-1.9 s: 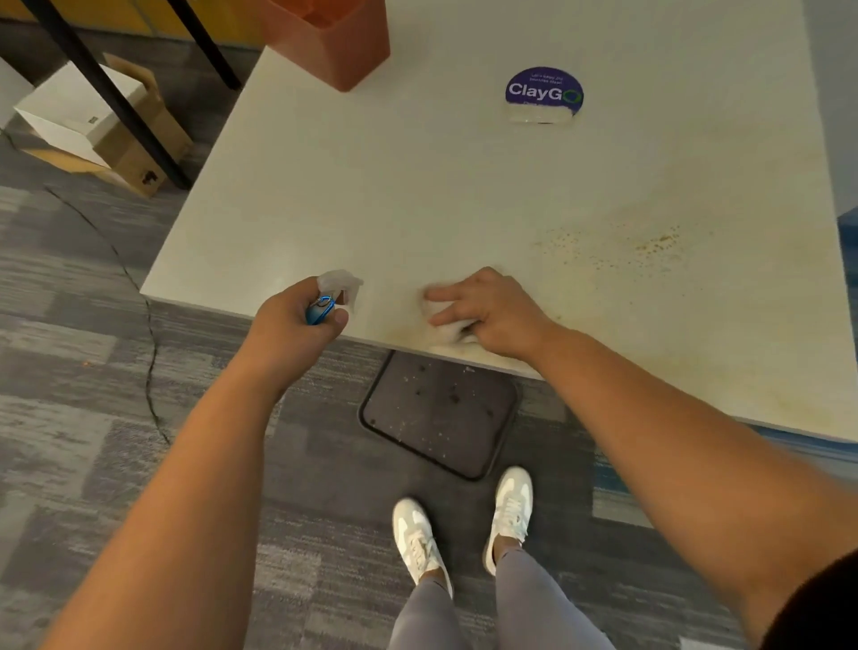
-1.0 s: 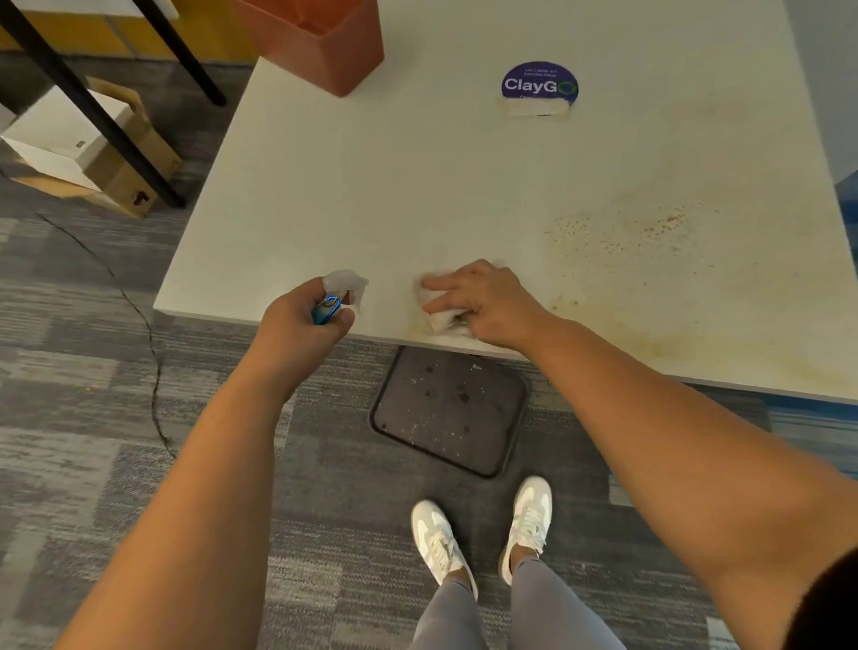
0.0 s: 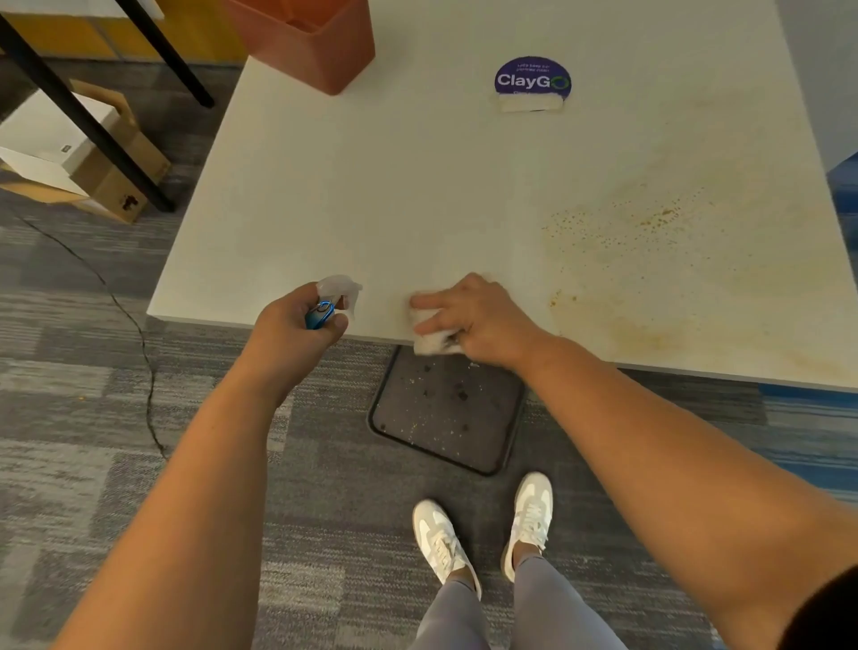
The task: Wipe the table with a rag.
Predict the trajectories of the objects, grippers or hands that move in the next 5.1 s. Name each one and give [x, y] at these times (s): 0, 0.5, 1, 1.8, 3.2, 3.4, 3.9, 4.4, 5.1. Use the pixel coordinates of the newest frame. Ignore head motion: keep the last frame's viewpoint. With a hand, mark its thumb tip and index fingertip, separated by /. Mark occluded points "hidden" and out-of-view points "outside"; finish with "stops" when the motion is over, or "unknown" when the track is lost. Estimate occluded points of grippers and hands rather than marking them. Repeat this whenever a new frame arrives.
white rag: [437, 330] [471, 351] [497, 345] [654, 174] [806, 117] [805, 103] [785, 89] [706, 24] [692, 19]
blue wrapper with crumpled tissue: [331, 302] [354, 287] [381, 261] [533, 138] [726, 51] [703, 42] [644, 35] [616, 40] [592, 25]
left hand: [343, 314]/[351, 284] [366, 298]/[379, 269] [391, 274]/[409, 241] [535, 154]/[559, 125] [729, 60]/[744, 46] [707, 51]/[720, 36] [651, 44]/[655, 20] [621, 50]/[626, 32] [598, 35]/[599, 11]
right hand: [436, 349]/[415, 331] [475, 377]/[455, 360] [490, 355]/[481, 346] [669, 170]/[628, 172] [811, 127]/[808, 94] [805, 117]/[805, 87] [750, 102]/[763, 74] [702, 37]/[695, 25] [687, 35]/[676, 24]

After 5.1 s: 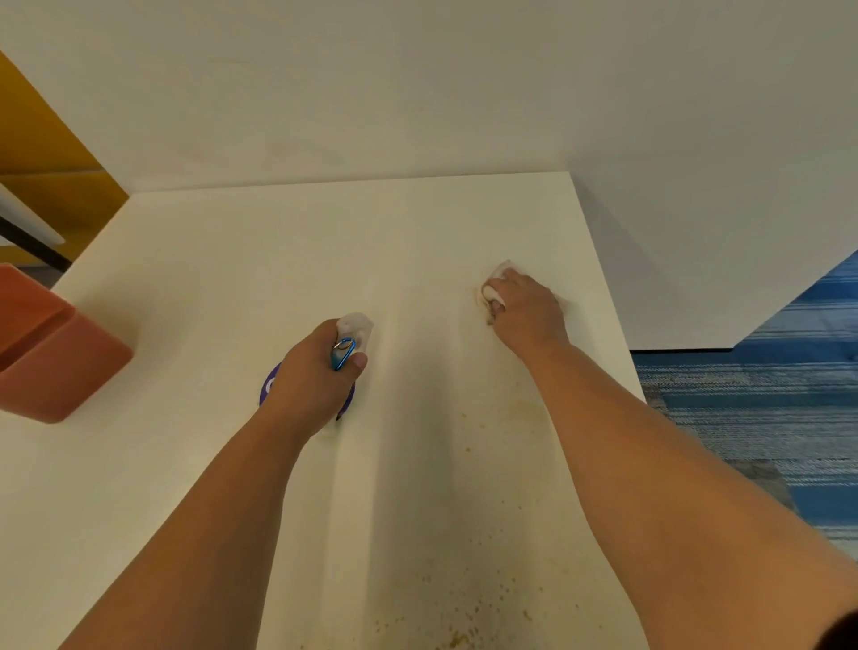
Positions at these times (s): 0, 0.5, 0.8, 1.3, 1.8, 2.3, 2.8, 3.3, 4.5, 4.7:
white rag: [501, 290] [417, 343] [461, 318] [398, 351] [387, 342] [477, 313] [503, 327] [482, 360] [470, 431] [424, 465]
blue wrapper with crumpled tissue: [349, 340] [331, 330] [316, 338] [284, 341] [286, 345] [334, 332] [351, 329] [310, 341] [283, 405] [288, 419]
left hand: [356, 353]/[359, 321] [340, 339]/[332, 321] [325, 347]/[317, 328] [297, 346]/[284, 326] [299, 347]/[289, 328] [341, 339]/[338, 319] [360, 337]/[357, 317] [320, 348]/[314, 331] [293, 412]/[292, 390] [299, 432]/[298, 398]
right hand: [499, 307]/[488, 292] [423, 356]/[401, 340] [471, 332]/[453, 313] [414, 366]/[394, 366] [396, 359]/[376, 361] [481, 332]/[467, 324] [509, 345]/[493, 337] [497, 379]/[477, 374] [475, 442]/[456, 433] [435, 484]/[413, 478]

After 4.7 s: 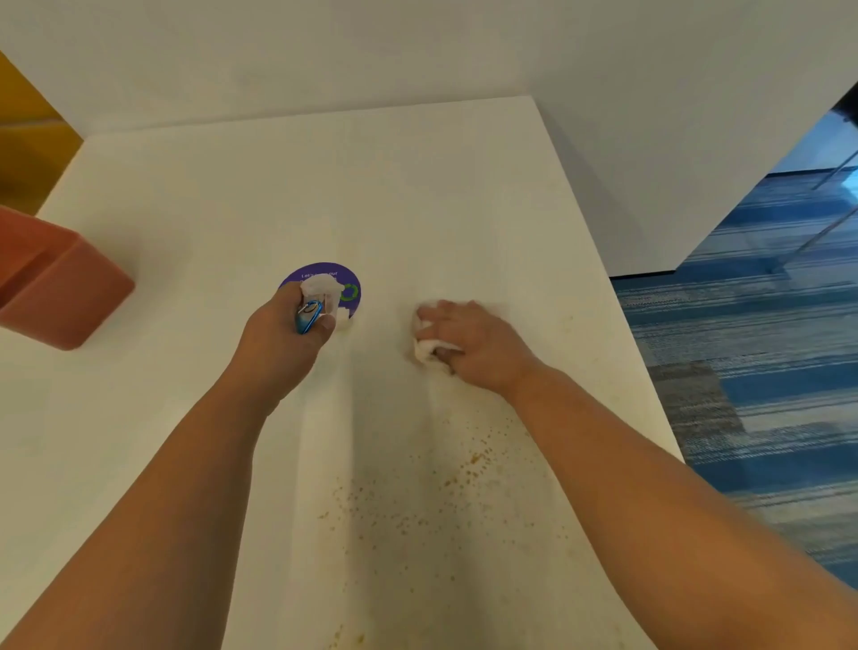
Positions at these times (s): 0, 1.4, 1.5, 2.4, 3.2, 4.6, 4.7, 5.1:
white rag: [434, 340] [525, 327] [521, 362] [467, 405] [488, 410] [358, 487] [354, 538] [368, 454]
blue wrapper with crumpled tissue: [316, 303] [371, 333] [370, 341] [322, 404] [281, 434] [208, 492] [201, 496] [168, 528]
left hand: [329, 311]/[322, 287] [385, 341]/[374, 314] [384, 351]/[371, 324] [336, 416]/[327, 376] [296, 448]/[290, 412] [217, 509]/[220, 470] [210, 514]/[213, 475] [178, 548]/[184, 505]
right hand: [444, 355]/[426, 351] [524, 339]/[509, 325] [526, 378]/[508, 354] [470, 423]/[451, 408] [498, 416]/[481, 398] [384, 510]/[365, 514] [376, 561]/[349, 556] [380, 473]/[359, 460]

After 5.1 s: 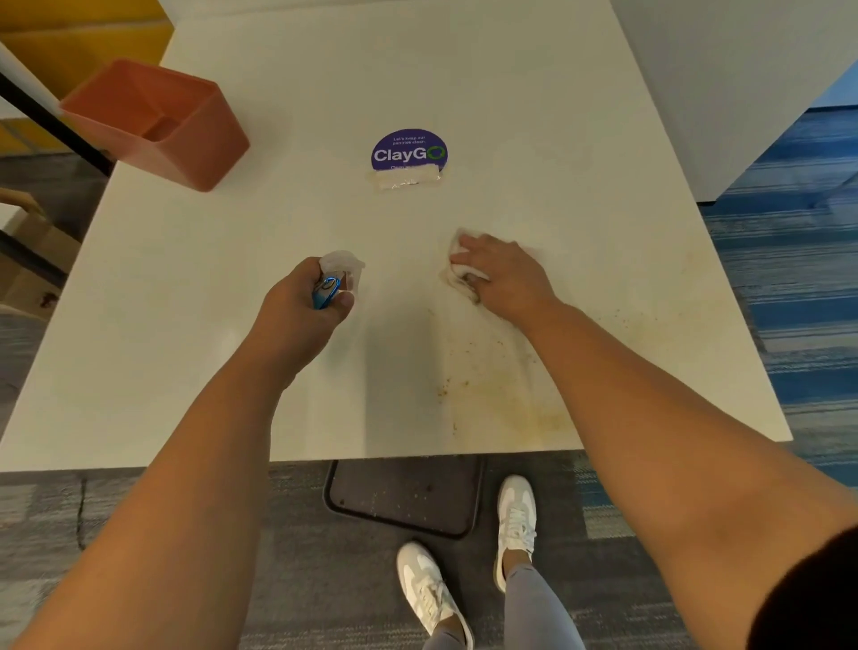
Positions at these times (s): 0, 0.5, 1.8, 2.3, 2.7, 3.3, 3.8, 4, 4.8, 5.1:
white rag: [465, 267] [479, 302] [445, 396] [458, 391] [465, 397] [441, 431] [437, 477] [493, 409] [713, 335] [724, 335]
blue wrapper with crumpled tissue: [335, 279] [340, 298] [298, 407] [311, 406] [315, 403] [312, 399] [314, 391] [321, 381] [496, 299] [545, 277]
left hand: [345, 291]/[343, 267] [351, 311]/[349, 285] [307, 423]/[317, 387] [320, 421]/[332, 386] [325, 419]/[334, 383] [322, 416]/[334, 381] [323, 407]/[330, 373] [329, 398]/[338, 363] [504, 317]/[518, 282] [550, 294]/[564, 264]
right hand: [475, 281]/[456, 273] [487, 316]/[470, 290] [458, 422]/[437, 399] [471, 417]/[447, 393] [472, 414]/[453, 402] [444, 450]/[426, 427] [442, 500]/[425, 470] [507, 427]/[487, 392] [732, 347]/[725, 316] [712, 348]/[725, 312]

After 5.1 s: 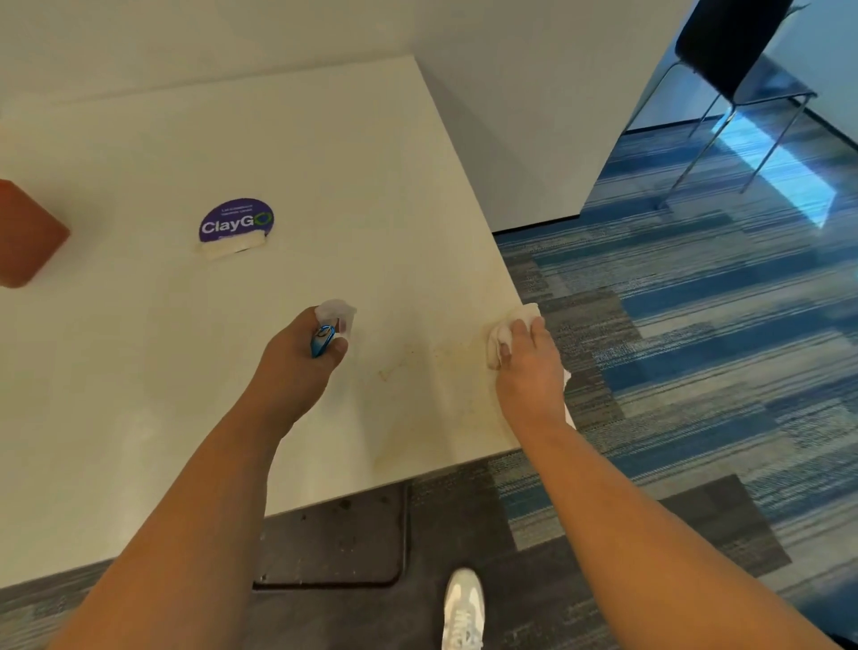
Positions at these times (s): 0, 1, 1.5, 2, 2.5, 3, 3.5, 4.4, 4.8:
white rag: [520, 346] [441, 340] [461, 311] [481, 341] [482, 334] [412, 368] [351, 492] [333, 449] [356, 428]
blue wrapper with crumpled tissue: [331, 327] [320, 301] [309, 327] [294, 363] [290, 392] [244, 412] [216, 439] [174, 474] [128, 492]
left hand: [338, 342]/[348, 312] [327, 311]/[333, 283] [316, 338]/[325, 312] [302, 375]/[311, 345] [298, 405]/[309, 373] [254, 424]/[264, 389] [229, 452]/[244, 424] [190, 486]/[206, 461] [148, 502]/[163, 480]
right hand: [513, 359]/[518, 326] [449, 361]/[434, 347] [475, 333]/[449, 317] [482, 355]/[464, 334] [476, 353]/[468, 328] [417, 383]/[403, 353] [357, 508]/[332, 486] [336, 472]/[321, 457] [359, 447]/[345, 425]

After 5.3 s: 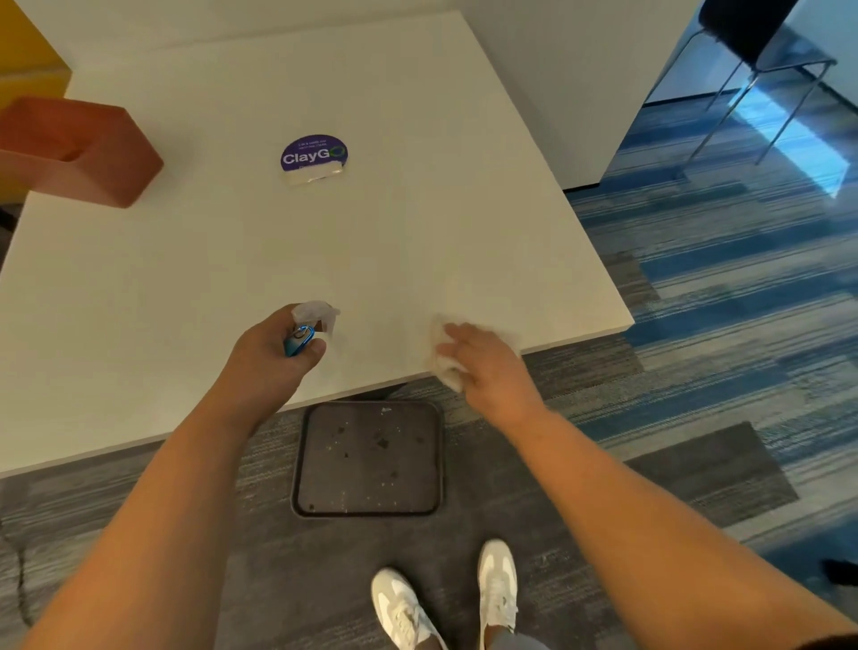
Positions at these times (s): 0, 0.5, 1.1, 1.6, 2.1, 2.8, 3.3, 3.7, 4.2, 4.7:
white rag: [449, 357] [589, 308] [516, 346] [577, 317] [557, 318] [588, 314] [579, 320] [433, 354] [410, 357] [413, 347]
blue wrapper with crumpled tissue: [308, 327] [379, 334] [387, 342] [395, 344] [401, 342] [382, 357] [355, 361] [277, 389] [197, 416] [190, 409]
left hand: [318, 341]/[338, 319] [387, 345]/[404, 322] [397, 354]/[412, 330] [405, 358]/[421, 336] [413, 354]/[424, 328] [394, 368]/[408, 341] [369, 372]/[379, 343] [292, 397]/[304, 371] [216, 421]/[226, 396] [208, 415]/[218, 390]
right hand: [448, 374]/[441, 363] [583, 322]/[576, 296] [508, 363]/[497, 345] [591, 352]/[573, 291] [586, 363]/[560, 297] [608, 362]/[587, 305] [595, 359]/[575, 307] [458, 392]/[431, 348] [427, 395]/[406, 350] [415, 383]/[406, 329]

